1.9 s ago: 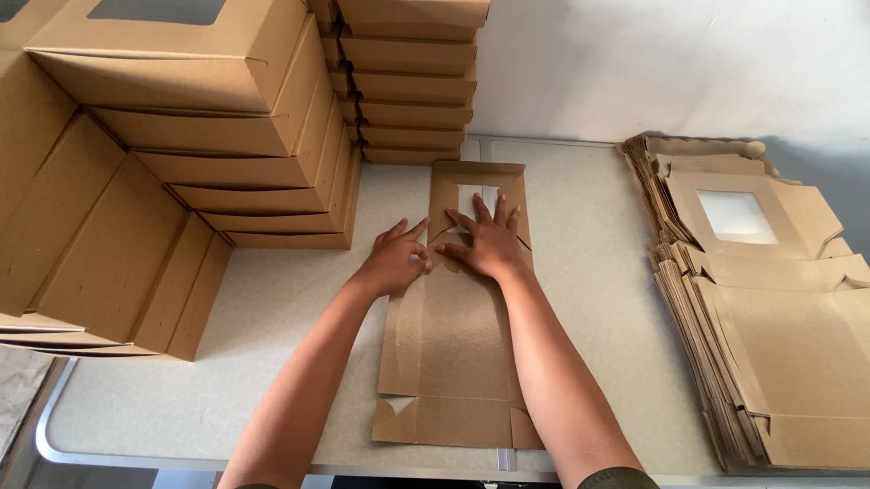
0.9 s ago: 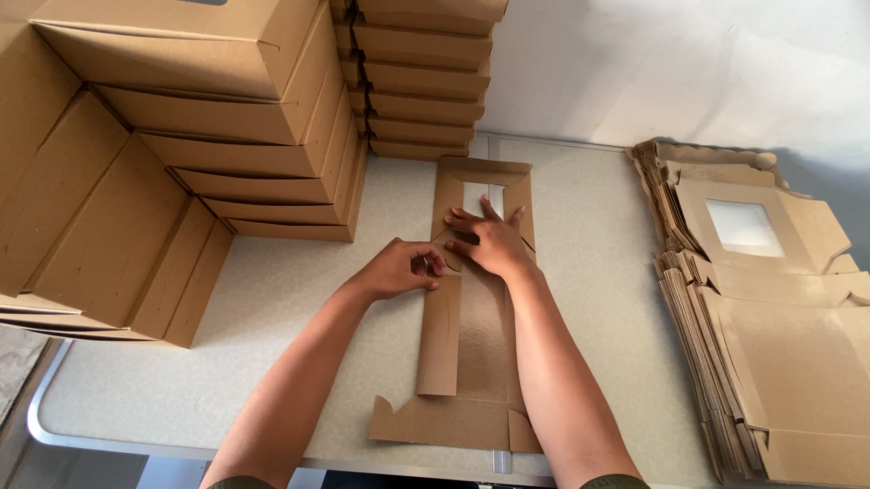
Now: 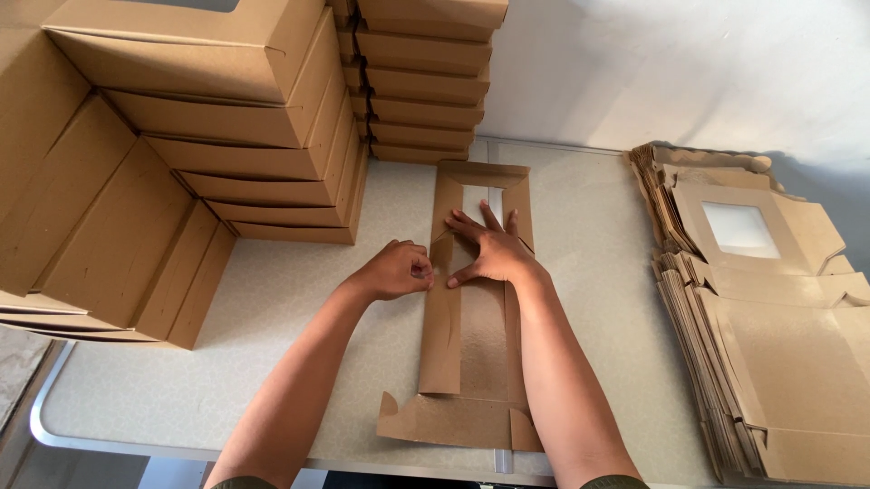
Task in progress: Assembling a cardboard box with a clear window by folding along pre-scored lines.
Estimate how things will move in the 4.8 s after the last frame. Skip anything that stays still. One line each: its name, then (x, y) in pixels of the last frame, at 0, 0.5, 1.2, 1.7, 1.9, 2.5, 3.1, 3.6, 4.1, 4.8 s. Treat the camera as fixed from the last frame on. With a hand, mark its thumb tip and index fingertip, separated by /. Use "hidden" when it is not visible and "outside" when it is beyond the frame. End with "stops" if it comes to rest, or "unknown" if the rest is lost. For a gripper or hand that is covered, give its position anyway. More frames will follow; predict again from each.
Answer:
left hand: (428, 284)/(421, 285) (425, 298)/(427, 300) (429, 342)/(431, 342) (425, 380)/(427, 372) (424, 387)/(424, 380) (430, 291)/(424, 279) (432, 290)/(430, 269) (437, 286)/(434, 256) (407, 332)/(427, 279) (424, 425)/(436, 307)
right hand: (441, 294)/(448, 222) (446, 292)/(453, 224) (443, 291)/(450, 222) (441, 288)/(448, 220) (442, 289)/(448, 220) (443, 288)/(449, 221) (472, 256)/(452, 222) (441, 309)/(441, 276) (440, 317)/(440, 282) (444, 314)/(448, 285)

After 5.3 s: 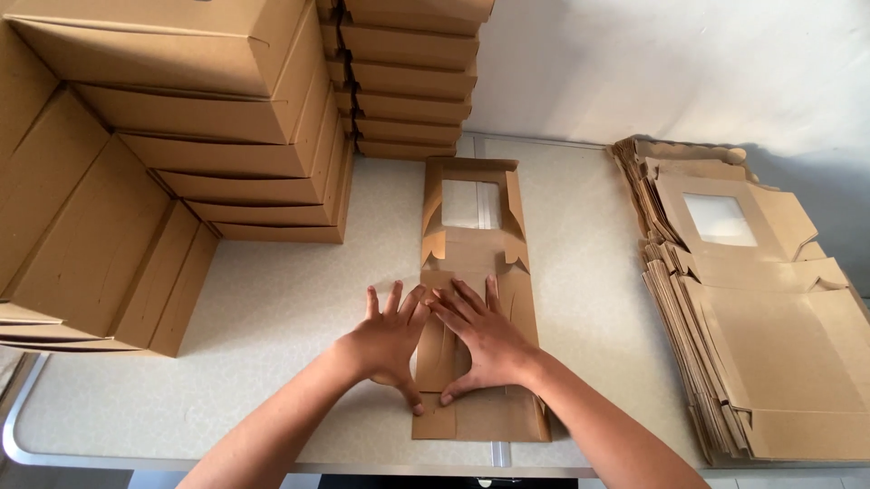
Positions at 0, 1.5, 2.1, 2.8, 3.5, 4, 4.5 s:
left hand: (419, 424)/(427, 295) (414, 413)/(428, 300) (442, 361)/(438, 297) (496, 359)/(491, 322) (515, 356)/(516, 291) (510, 353)/(509, 282) (458, 316)/(479, 312)
right hand: (442, 406)/(425, 300) (442, 407)/(428, 299) (483, 286)/(489, 266) (549, 472)/(568, 409) (535, 379)/(557, 393) (517, 359)/(515, 332) (537, 340)/(543, 339)

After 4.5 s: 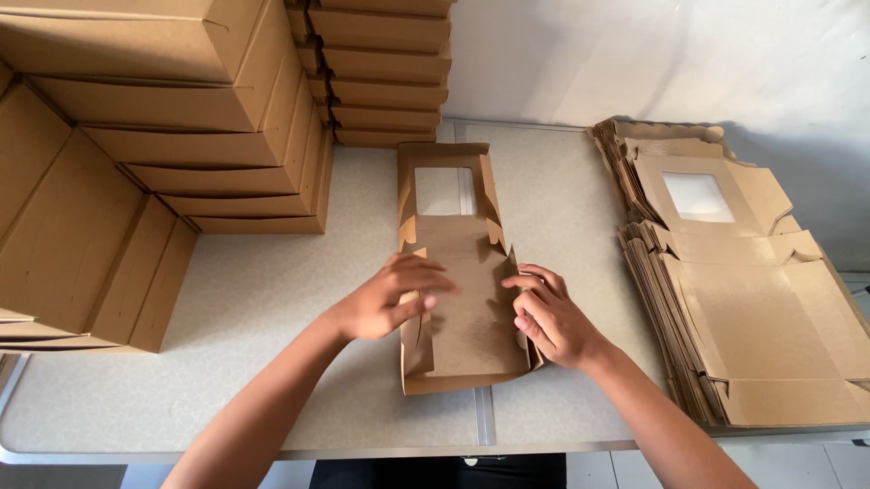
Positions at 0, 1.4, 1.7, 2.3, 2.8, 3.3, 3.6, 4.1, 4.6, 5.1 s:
brown cardboard box with clear window: (459, 273) (449, 268) (445, 268) (448, 267) (445, 265) (435, 267) (431, 264) (433, 264) (435, 278) (445, 240)
left hand: (436, 299)/(458, 294) (435, 306)/(421, 322) (409, 282)/(399, 313) (412, 314)/(442, 308) (416, 325)/(403, 333) (411, 350)/(384, 352) (420, 352)/(378, 354) (431, 335)/(394, 336) (421, 347)/(388, 340) (384, 271)/(356, 276)
right hand: (519, 321)/(525, 320) (399, 377)/(412, 347) (393, 382)/(422, 360) (392, 381)/(437, 363) (390, 375)/(431, 364) (419, 429)/(445, 390) (446, 372)/(480, 367) (494, 244)/(486, 224) (490, 270)/(482, 222) (501, 247)/(516, 232)

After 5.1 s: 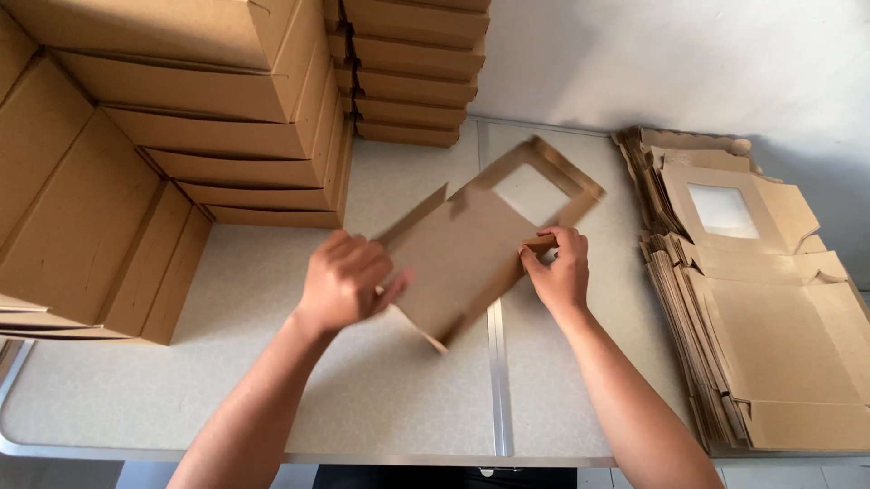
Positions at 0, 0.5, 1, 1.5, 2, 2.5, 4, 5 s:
brown cardboard box with clear window: (469, 244) (492, 202) (491, 208) (490, 208) (495, 211) (497, 210) (493, 209) (482, 205)
left hand: (409, 275)/(380, 279) (435, 274)/(430, 226) (416, 258)/(424, 233) (424, 262)/(429, 263) (428, 265)/(433, 265) (431, 268)/(435, 257) (426, 261)/(430, 255) (446, 276)/(449, 270)
right hand: (522, 253)/(540, 238) (515, 253)/(532, 236) (524, 253)/(523, 239) (510, 258)/(503, 251) (506, 259)/(505, 251) (500, 259)/(502, 255) (489, 264)/(490, 257) (479, 276)/(475, 269)

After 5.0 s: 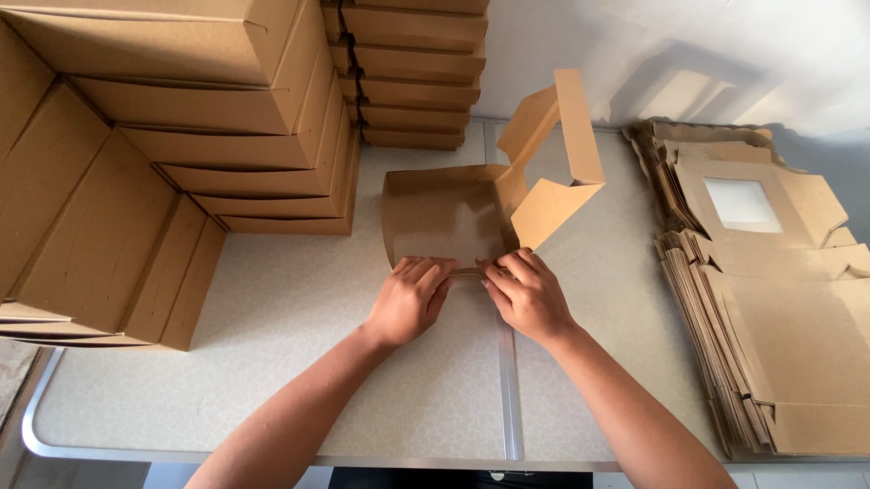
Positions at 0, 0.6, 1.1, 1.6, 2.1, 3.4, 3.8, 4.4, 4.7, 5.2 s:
brown cardboard box with clear window: (487, 206) (496, 268) (484, 277) (480, 275) (483, 267) (502, 286) (483, 272) stops
left hand: (452, 279)/(455, 273) (378, 233)/(387, 229) (431, 268)/(412, 260) (397, 245)/(399, 231) (387, 246)/(395, 231) (449, 312)/(449, 308) (434, 286)/(432, 282) (423, 290)/(427, 281) (429, 289)/(432, 285) (431, 286)/(435, 281)
right hand: (486, 277)/(482, 271) (557, 256)/(551, 280) (549, 267)/(549, 290) (547, 266)/(544, 287) (549, 256)/(527, 247) (540, 255)/(535, 242) (529, 277)/(531, 244) (535, 264)/(537, 255) (540, 258)/(541, 249) (530, 270)/(533, 246)

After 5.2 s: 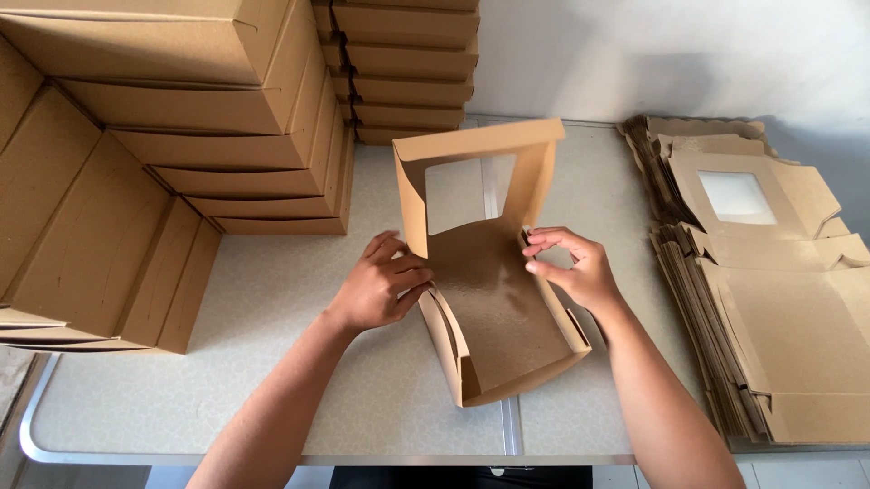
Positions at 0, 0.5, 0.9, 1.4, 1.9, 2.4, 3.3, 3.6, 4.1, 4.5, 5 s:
brown cardboard box with clear window: (484, 273) (504, 278) (475, 238) (442, 206) (460, 212) (464, 271) (452, 282) (452, 285) (447, 290) (446, 285) (450, 279)
left hand: (428, 285)/(432, 279) (442, 306)/(455, 303) (426, 272)/(437, 267) (418, 260)/(428, 256) (435, 277)/(428, 275) (397, 281)/(395, 295) (392, 275)/(411, 290) (392, 274)/(414, 288) (389, 271)/(409, 283) (392, 260)/(419, 266) (391, 264)/(423, 266)
right hand: (527, 266)/(529, 243) (551, 258)/(545, 237) (540, 261)/(538, 238) (502, 278)/(496, 260) (497, 285)/(494, 278) (555, 243)/(546, 230) (512, 268)/(504, 258) (510, 280)/(491, 268) (517, 289)/(509, 305) (508, 290)/(513, 309) (517, 281)/(512, 290)

